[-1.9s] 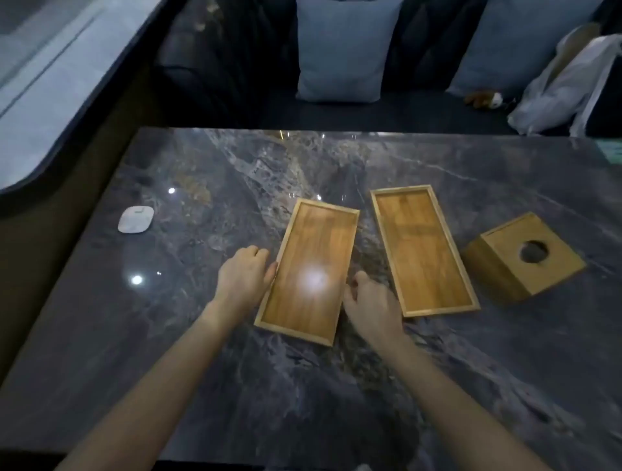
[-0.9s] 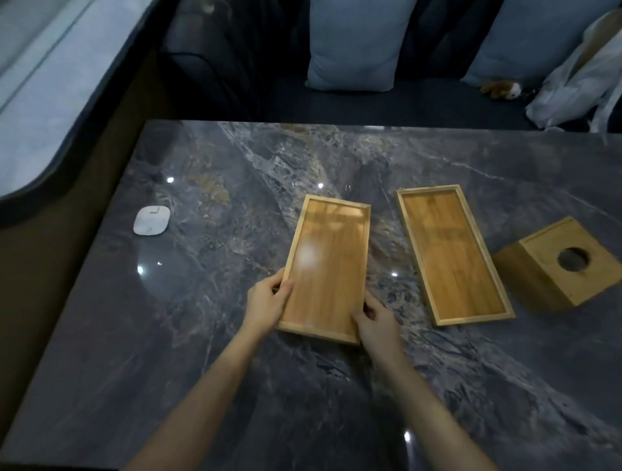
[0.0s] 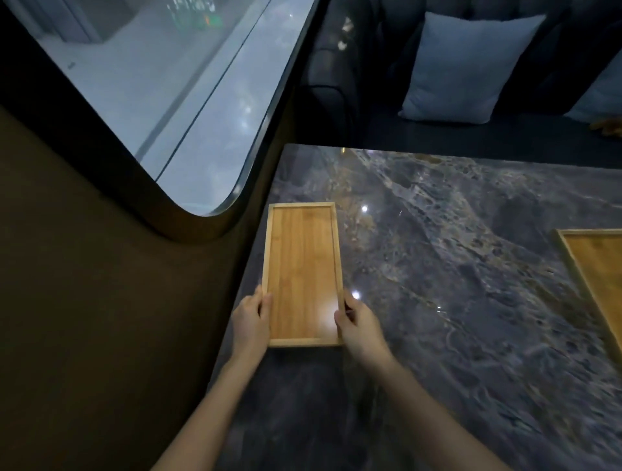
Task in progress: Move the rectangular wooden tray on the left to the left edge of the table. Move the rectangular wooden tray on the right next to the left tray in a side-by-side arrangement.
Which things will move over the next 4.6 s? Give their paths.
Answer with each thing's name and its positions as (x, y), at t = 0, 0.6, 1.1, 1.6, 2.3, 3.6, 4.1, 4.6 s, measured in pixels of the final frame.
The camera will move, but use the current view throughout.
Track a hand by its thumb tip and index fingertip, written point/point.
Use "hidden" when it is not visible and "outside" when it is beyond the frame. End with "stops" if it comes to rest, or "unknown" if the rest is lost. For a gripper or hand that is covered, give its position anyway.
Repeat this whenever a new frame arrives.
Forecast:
rectangular wooden tray: (302, 272) (293, 277) (286, 279) (286, 278) (285, 274) (278, 268) stops
rectangular wooden tray: (603, 282) (603, 282) (603, 282) (603, 282) (603, 282) (603, 282) (583, 301) (578, 301)
left hand: (267, 293)/(263, 284) (256, 297)/(251, 286) (245, 296)/(243, 290) (243, 296)/(240, 288) (241, 285)/(239, 295) (585, 274)/(558, 278) outside/(599, 291) outside/(595, 293)
right hand: (338, 310)/(328, 296) (319, 311)/(315, 289) (308, 317)/(314, 292) (305, 319)/(317, 291) (304, 316)/(311, 292) outside outside outside

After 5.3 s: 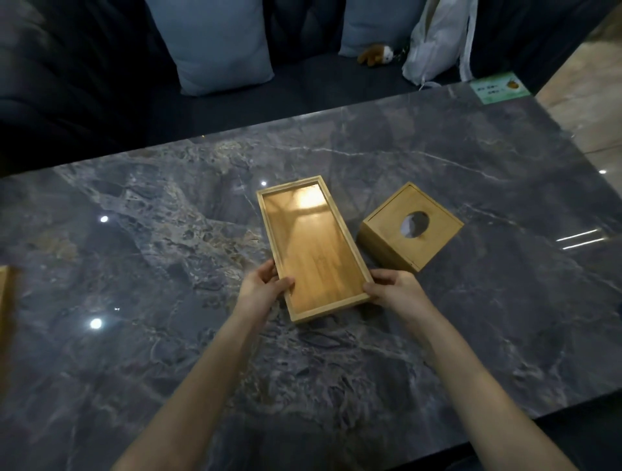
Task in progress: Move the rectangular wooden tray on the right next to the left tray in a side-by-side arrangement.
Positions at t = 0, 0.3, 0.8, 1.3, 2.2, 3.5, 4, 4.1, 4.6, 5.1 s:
rectangular wooden tray: (314, 247) (286, 243) (181, 256) (60, 319) (51, 328) (52, 334) (44, 336) (46, 335) (40, 338) (46, 337)
left hand: (292, 281)/(288, 261) (265, 280)/(261, 255) (157, 311)/(149, 277) (7, 381)/(10, 342) (4, 374)/(3, 349) outside outside outside outside outside
right hand: (362, 284)/(366, 271) (339, 287)/(337, 273) (244, 305)/(248, 283) (126, 368)/(136, 340) (83, 381)/(92, 360) (80, 389)/(93, 368) (79, 384)/(82, 363) (78, 385)/(85, 359) (72, 392)/(80, 366) (69, 397)/(79, 369)

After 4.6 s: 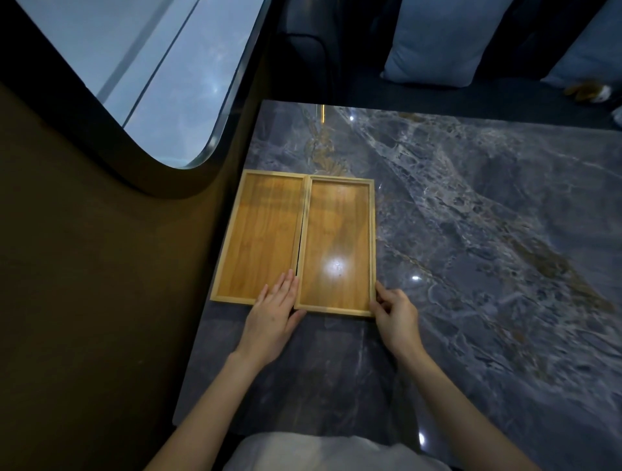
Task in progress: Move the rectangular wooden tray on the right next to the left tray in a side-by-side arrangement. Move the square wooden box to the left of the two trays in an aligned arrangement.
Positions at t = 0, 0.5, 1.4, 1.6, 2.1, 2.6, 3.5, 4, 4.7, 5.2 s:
square wooden tissue box: outside outside outside outside outside outside outside (474, 227) (237, 345) (221, 365)
left hand: (307, 310)/(296, 273) (304, 307)/(296, 273) (369, 243)/(365, 240) (463, 226)/(450, 226) outside outside outside (480, 230)/(443, 198) (224, 357)/(187, 320) (205, 377)/(178, 347)
right hand: (373, 299)/(373, 280) (372, 301)/(372, 282) (446, 290)/(441, 295) (536, 282)/(528, 286) outside outside outside (502, 298)/(507, 272) (255, 419)/(244, 388) (234, 441)/(230, 395)

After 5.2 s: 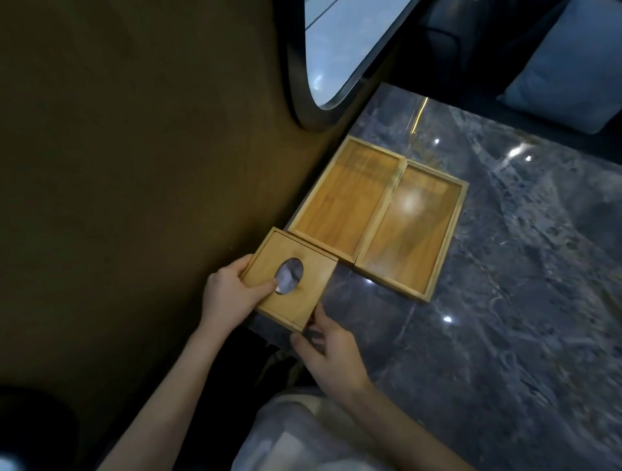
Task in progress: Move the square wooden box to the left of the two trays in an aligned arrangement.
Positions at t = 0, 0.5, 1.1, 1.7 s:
left hand: (278, 279)/(260, 251) (272, 276)/(248, 249) (267, 312)/(255, 298) (271, 298)/(262, 283)
right hand: (289, 335)/(293, 302) (318, 319)/(308, 293) (327, 257)/(324, 254) (326, 252)/(325, 243)

